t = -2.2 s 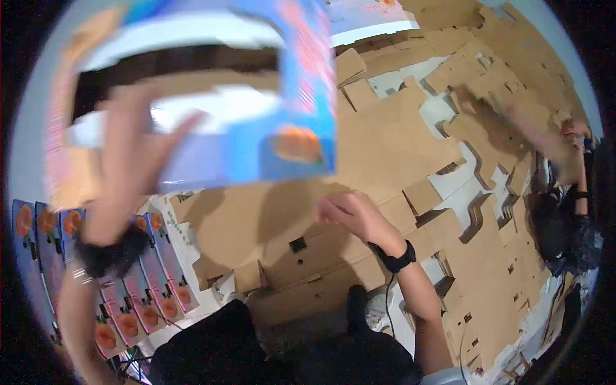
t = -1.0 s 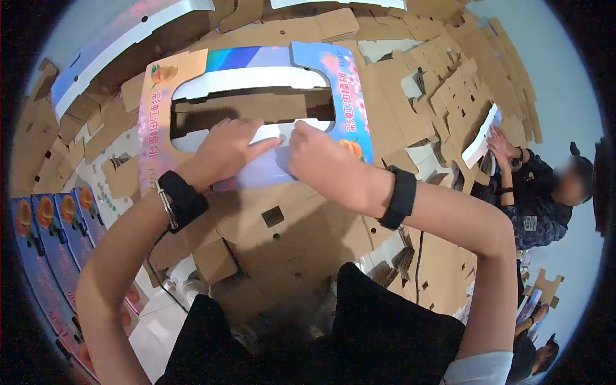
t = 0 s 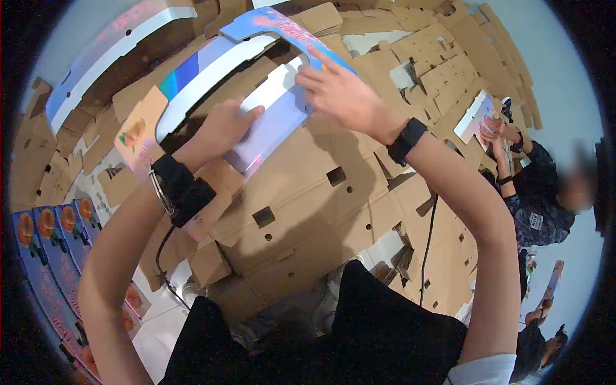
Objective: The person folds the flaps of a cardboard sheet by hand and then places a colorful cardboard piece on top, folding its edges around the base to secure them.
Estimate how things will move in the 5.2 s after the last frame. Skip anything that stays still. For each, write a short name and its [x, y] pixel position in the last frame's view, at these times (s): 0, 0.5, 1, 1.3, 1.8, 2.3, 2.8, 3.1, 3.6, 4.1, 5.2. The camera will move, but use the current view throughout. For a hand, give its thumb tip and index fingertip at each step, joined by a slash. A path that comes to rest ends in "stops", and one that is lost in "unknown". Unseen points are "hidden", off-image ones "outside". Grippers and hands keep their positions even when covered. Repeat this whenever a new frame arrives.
colorful peach-print cardboard box lid: [231, 91] [255, 81] [259, 91] [264, 94] [302, 90] [311, 161] [264, 183] [256, 154] [208, 116] stops
left hand: [262, 111]/[247, 118] [259, 121]/[242, 128] [264, 135]/[243, 141] [256, 132]/[243, 131] [231, 100]/[239, 81] [279, 225]/[283, 214] [280, 267]/[274, 239] [290, 224]/[293, 180] [249, 124]/[239, 128] [245, 128]/[243, 130] [253, 128]/[240, 137]
right hand: [321, 109]/[318, 97] [282, 122]/[296, 123] [274, 141]/[300, 144] [272, 144]/[291, 148] [334, 107]/[352, 118] [280, 158]/[285, 149] [238, 201]/[240, 200] [238, 160]/[236, 157] [269, 137]/[261, 119] [268, 170]/[252, 142] [274, 198]/[276, 189]

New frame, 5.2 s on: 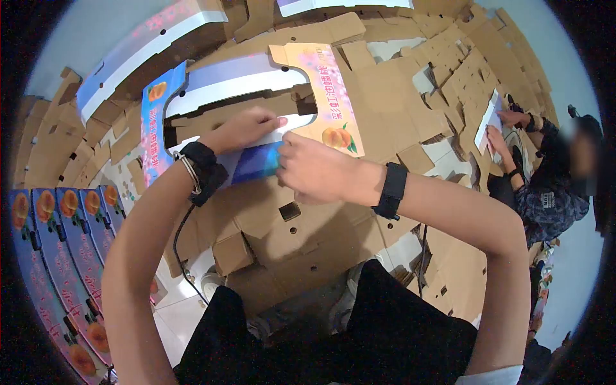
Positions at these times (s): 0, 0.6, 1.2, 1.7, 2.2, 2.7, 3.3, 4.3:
colorful peach-print cardboard box lid: [245, 111] [278, 172] [283, 173] [281, 174] [281, 173] [283, 174] [298, 163] [295, 157]
left hand: [285, 121]/[272, 131] [323, 201]/[314, 194] [297, 127]/[285, 102] [297, 128]/[286, 103] [294, 112]/[294, 84] [271, 121]/[251, 116] [287, 112]/[263, 104] [270, 110]/[245, 109]
right hand: [303, 186]/[305, 177] [289, 116]/[295, 112] [315, 101]/[321, 100] [321, 98]/[322, 98] [312, 104]/[319, 108] [313, 100]/[315, 104] [316, 76]/[320, 79] [263, 245]/[253, 213]

